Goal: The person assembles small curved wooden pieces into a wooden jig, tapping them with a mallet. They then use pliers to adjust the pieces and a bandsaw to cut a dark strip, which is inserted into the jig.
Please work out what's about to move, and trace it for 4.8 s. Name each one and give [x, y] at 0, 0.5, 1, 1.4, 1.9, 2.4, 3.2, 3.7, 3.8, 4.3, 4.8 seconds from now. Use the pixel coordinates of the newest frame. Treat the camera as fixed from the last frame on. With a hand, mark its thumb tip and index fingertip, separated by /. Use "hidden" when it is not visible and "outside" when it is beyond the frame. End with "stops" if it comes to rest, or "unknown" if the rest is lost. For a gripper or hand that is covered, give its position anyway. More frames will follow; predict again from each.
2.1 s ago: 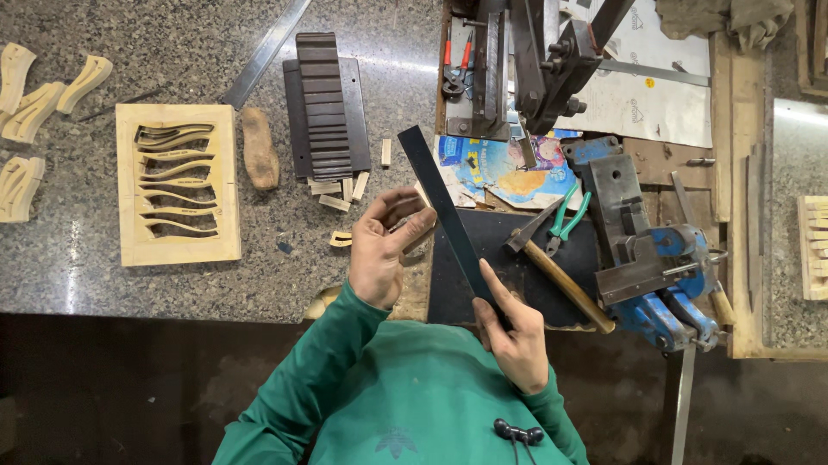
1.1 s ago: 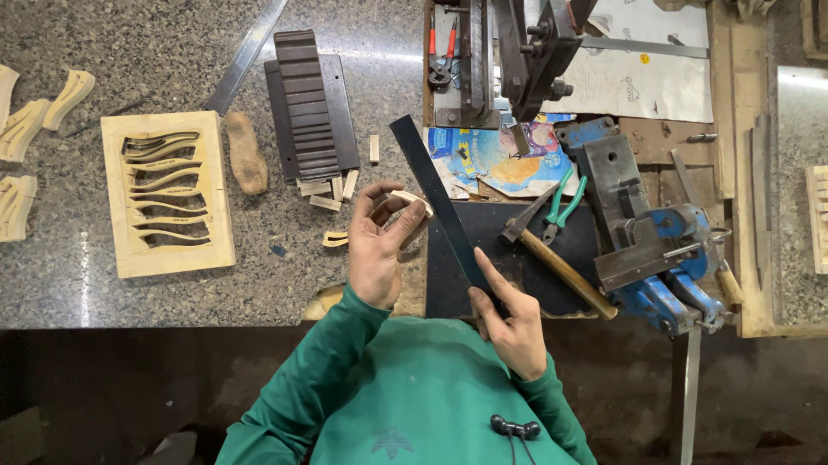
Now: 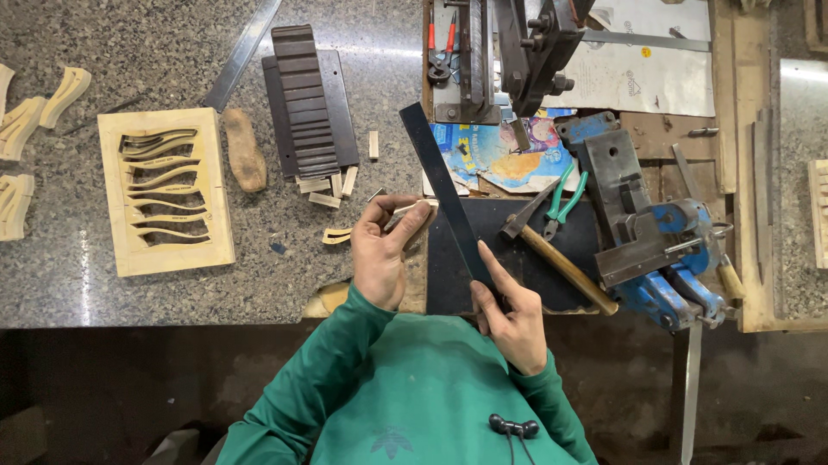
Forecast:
long dark steel strip: [454, 214] [454, 210] [450, 205] [437, 193] [475, 220] [535, 254] [563, 147] [576, 16] [576, 18] [581, 7] [577, 52]
small curved wooden piece: [417, 205] [429, 205] [429, 201] [425, 194] [442, 239] [453, 255] [471, 239] stops
dark bench shear lever: [581, 8] [581, 8] [581, 8] [581, 8] [581, 8] [581, 8] [581, 8] outside outside outside [718, 59]
left hand: [419, 211]/[414, 202] [419, 215]/[419, 212] [421, 215]/[421, 212] [424, 210]/[420, 203] [441, 245]/[435, 242] [487, 263]/[485, 250] [478, 145]/[476, 130] [487, 25]/[486, 11] [492, 22]/[491, 9] [493, 18]/[493, 6] [468, 23]/[470, 10]
right hand: [474, 287]/[479, 243] [472, 282]/[479, 238] [468, 280]/[476, 240] [466, 276]/[459, 242] [484, 275]/[498, 240] [563, 281]/[560, 246] [567, 156]/[575, 111] outside outside outside outside

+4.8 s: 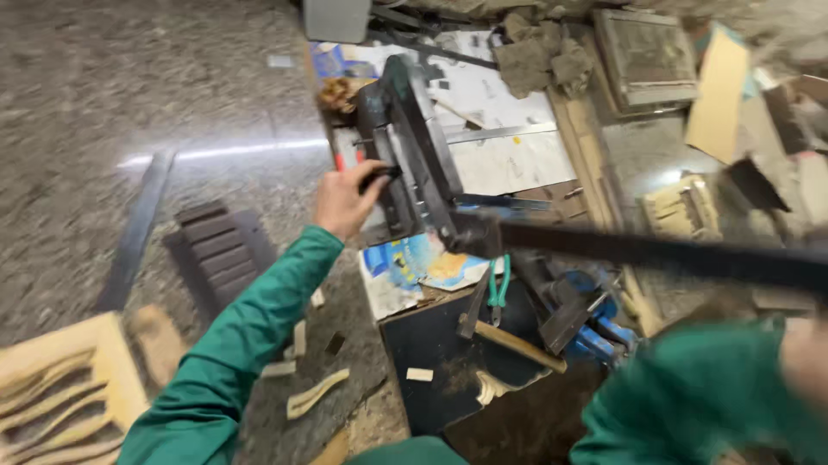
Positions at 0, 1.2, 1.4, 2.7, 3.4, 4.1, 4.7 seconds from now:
short dark steel strip: [383, 173] outside outside outside outside outside outside
small curved wooden piece: [419, 375] [453, 438] [457, 433] [465, 438] [468, 441] [472, 444] [475, 446]
left hand: [386, 179]/[385, 165] outside outside outside/[435, 460] outside/[434, 460] outside/[434, 457] outside/[426, 448]
right hand: [639, 83]/[656, 65] [477, 449]/[479, 434] [480, 448]/[480, 427] [476, 444]/[484, 438] [476, 445]/[481, 432] stops

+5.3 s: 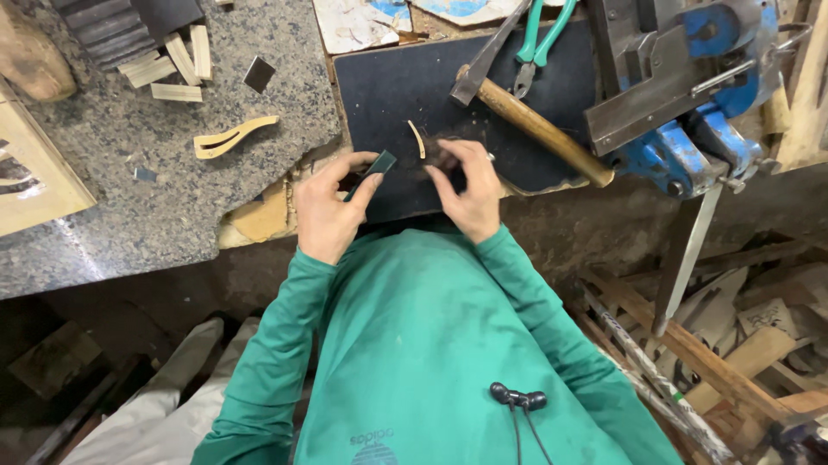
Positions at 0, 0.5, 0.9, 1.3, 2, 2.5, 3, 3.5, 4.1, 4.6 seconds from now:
short dark steel strip: [374, 172] [382, 110] [526, 23] outside outside outside [555, 125] [164, 235] [61, 101] [130, 111]
steel lever handle of blue press: [688, 258] [688, 258] [646, 227] [619, 261] [604, 259] [616, 262] [643, 225] stops
left hand: [376, 179]/[371, 160] [383, 120]/[378, 93] [509, 40]/[521, 1] outside outside outside [525, 151]/[536, 99] [120, 234]/[92, 228] [83, 135]/[103, 126] [158, 157]/[147, 123]
right hand: [431, 167]/[444, 143] [644, 224]/[683, 218] [630, 268]/[655, 273] [636, 321]/[650, 321] [622, 313]/[634, 323] [635, 319]/[645, 315] [686, 205]/[715, 183] [237, 215]/[207, 209] [248, 138]/[236, 111] [244, 113]/[235, 87]

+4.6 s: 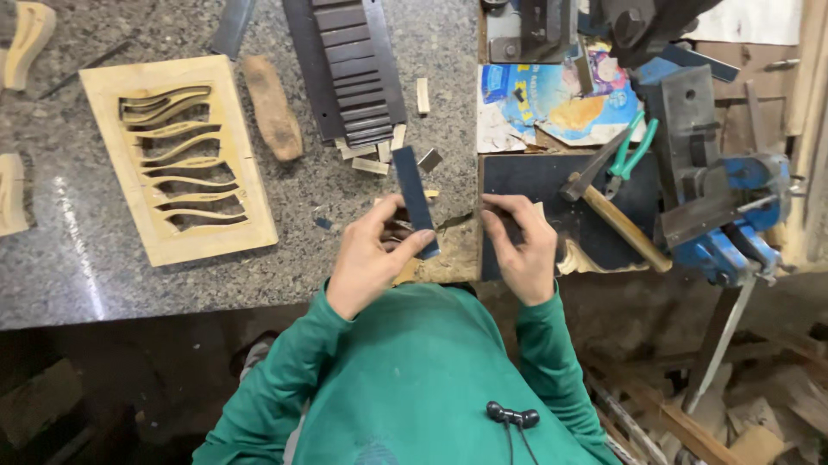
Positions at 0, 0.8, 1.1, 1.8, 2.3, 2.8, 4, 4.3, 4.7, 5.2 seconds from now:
short dark steel strip: [415, 201] [421, 213] [433, 197] [375, 94] [353, 75] [352, 80] [351, 73] stops
wooden-handled hammer: [616, 220] [616, 220] [616, 220] [616, 220] [616, 220] [616, 220] [617, 208] [532, 206] [470, 188] [477, 188]
flat grey steel bar: [234, 26] [234, 26] [234, 26] outside outside [332, 128] [351, 128] stops
left hand: [428, 234]/[419, 209] [418, 240]/[409, 211] [357, 185]/[351, 171] [264, 2]/outside outside [272, 176]/[281, 149] [283, 156]/[302, 138] [284, 158]/[305, 141] stops
right hand: [487, 212]/[488, 195] [440, 229]/[445, 208] [438, 204]/[447, 199] [391, 104]/[400, 78] [364, 89]/[373, 59] [360, 91]/[367, 64] [608, 215]/[629, 204] [521, 225]/[545, 179] [451, 212]/[469, 162] [452, 205]/[451, 174]

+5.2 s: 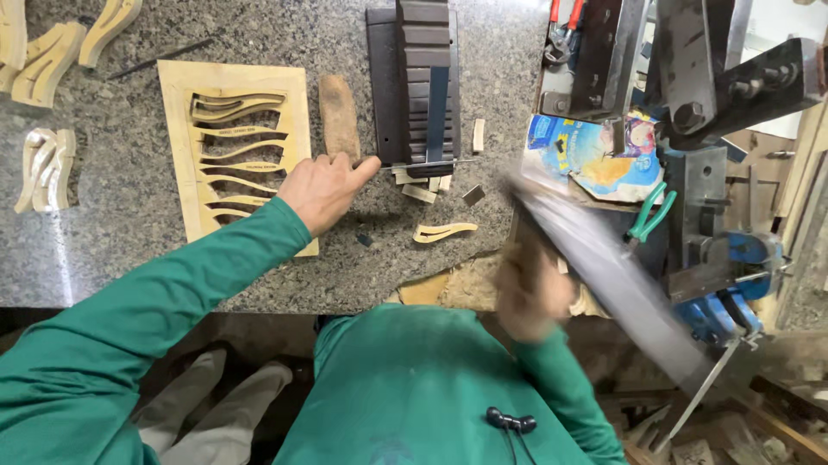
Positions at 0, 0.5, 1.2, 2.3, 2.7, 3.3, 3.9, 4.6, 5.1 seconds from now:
short dark steel strip: [437, 115] [437, 115] [429, 127] [477, 252] [515, 268] [601, 300] [608, 305] [609, 308] [608, 299]
small curved wooden piece: [568, 264] [568, 264] [568, 264] [568, 264] [566, 265] [625, 339] [639, 346] [635, 345] [644, 342]
wooden-handled hammer: [533, 239] [597, 252] [626, 231] stops
flat grey steel bar: [420, 164] [356, 160] outside [458, 89] stops
left hand: [346, 181]/[365, 165] [335, 164]/[351, 140] [284, 31]/outside [490, 253]/[497, 234] [539, 288]/[540, 250] [634, 340]/[624, 297] [642, 345]/[633, 305] [637, 335]/[627, 295] [629, 331]/[624, 307]
right hand: [510, 253]/[517, 225] [593, 255]/[607, 221] [446, 199]/[439, 168] [523, 283]/[540, 263] [566, 264]/[575, 262] [631, 339]/[629, 330] [644, 349]/[639, 332] [637, 350]/[633, 340] [655, 354]/[649, 341]

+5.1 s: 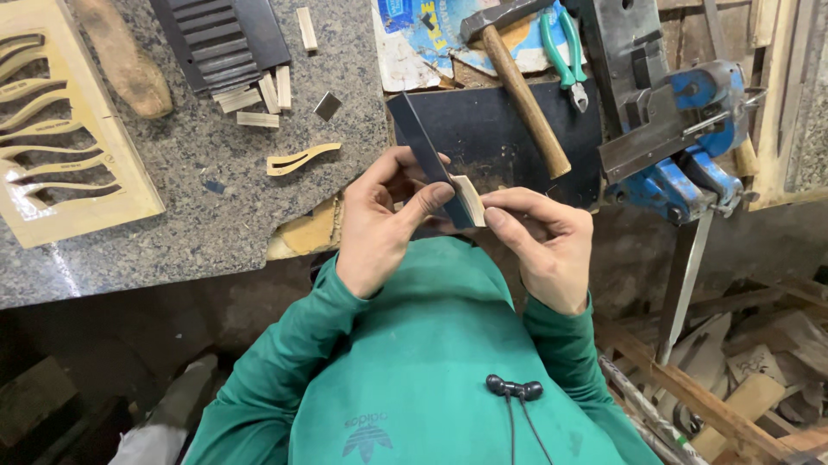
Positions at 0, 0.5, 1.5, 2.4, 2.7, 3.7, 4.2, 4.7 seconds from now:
short dark steel strip: [428, 158] [437, 164] [444, 172] [409, 154] [410, 152] [359, 104] outside outside
small curved wooden piece: [468, 200] [470, 213] [470, 227] [476, 161] [477, 157] hidden hidden hidden
left hand: [446, 190]/[442, 161] [447, 194]/[449, 164] [455, 202]/[458, 166] [414, 177]/[425, 146] [405, 161]/[431, 135] outside outside unknown
right hand: [489, 214]/[482, 200] [490, 229]/[488, 212] [485, 242]/[484, 229] [475, 167]/[483, 160] [477, 163]/[483, 156] [369, 92]/[363, 80] outside outside

